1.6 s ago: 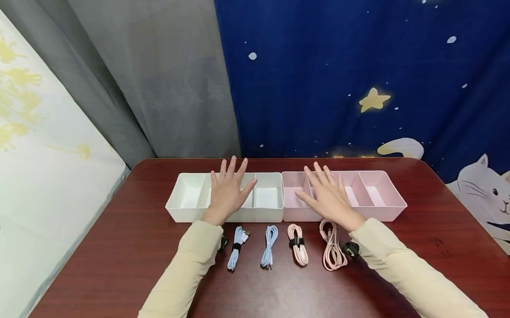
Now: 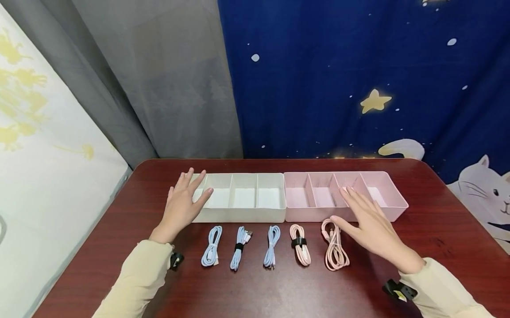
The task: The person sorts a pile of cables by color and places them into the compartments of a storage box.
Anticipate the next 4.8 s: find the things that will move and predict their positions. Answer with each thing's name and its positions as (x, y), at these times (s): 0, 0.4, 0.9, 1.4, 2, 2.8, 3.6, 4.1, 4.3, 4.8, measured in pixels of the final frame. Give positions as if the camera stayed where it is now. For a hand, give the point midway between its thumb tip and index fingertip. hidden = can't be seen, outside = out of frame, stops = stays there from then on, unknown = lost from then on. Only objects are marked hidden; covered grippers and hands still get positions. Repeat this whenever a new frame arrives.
left hand: (203, 182) (189, 181) (179, 179) (174, 181) (173, 183) (173, 188) stops
right hand: (333, 204) (338, 211) (341, 222) (346, 226) (340, 238) (338, 240) (332, 236) stops

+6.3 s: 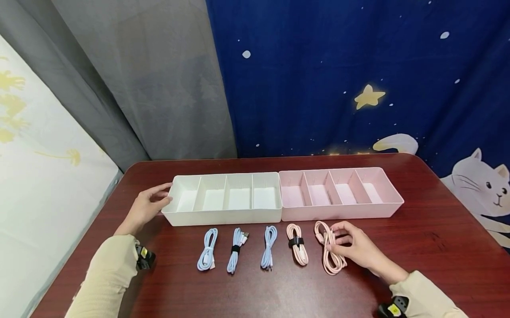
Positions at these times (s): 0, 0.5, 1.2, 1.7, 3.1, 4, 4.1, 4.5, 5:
loosely coiled pink cable: (330, 247) (331, 248) (332, 248) (332, 246) (335, 221) (330, 199) (329, 197) (330, 195) (328, 188)
right hand: (325, 240) (325, 239) (326, 238) (325, 235) (328, 210) (324, 189) (324, 188) (323, 185) (323, 179)

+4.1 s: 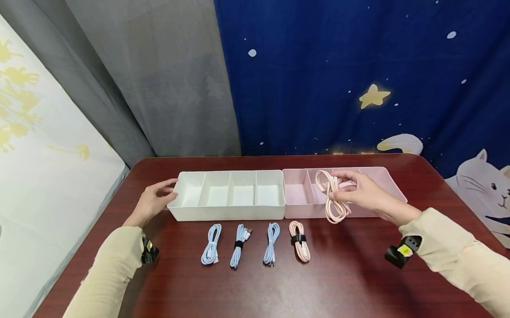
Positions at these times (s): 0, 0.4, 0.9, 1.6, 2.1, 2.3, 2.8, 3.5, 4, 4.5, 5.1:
loosely coiled pink cable: (332, 195) (332, 193) (331, 187) (327, 182) (325, 181) (324, 181) (322, 181) (322, 184) (320, 186) stops
right hand: (327, 186) (326, 184) (326, 177) (322, 173) (321, 172) (320, 172) (317, 173) (317, 179) (314, 181) stops

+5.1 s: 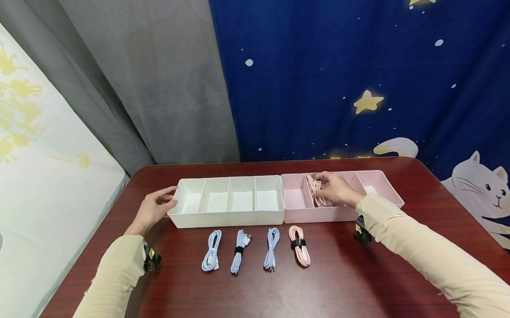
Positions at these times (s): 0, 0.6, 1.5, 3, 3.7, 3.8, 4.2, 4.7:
right hand: (310, 186) (310, 185) (314, 179) (305, 214) (299, 229) (298, 230) (298, 231) (296, 235)

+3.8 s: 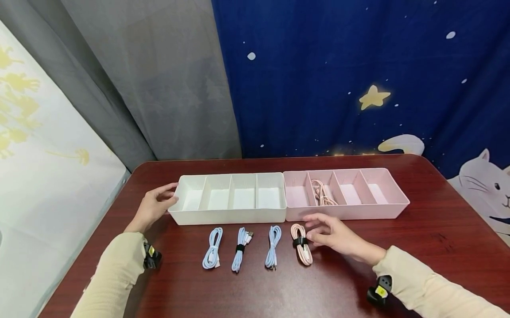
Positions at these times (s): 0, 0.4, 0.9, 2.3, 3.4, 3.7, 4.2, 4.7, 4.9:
right hand: (301, 229) (301, 230) (298, 234) (296, 237) (297, 240) (298, 239) (298, 238) (300, 235) (299, 231)

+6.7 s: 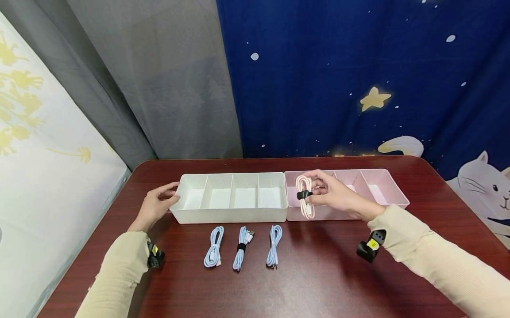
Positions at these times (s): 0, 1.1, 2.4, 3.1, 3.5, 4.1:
pink cable with black strap: (304, 196) (302, 187) (297, 187) (293, 189) (293, 190) (291, 193)
right hand: (300, 190) (297, 181) (291, 182) (288, 183) stops

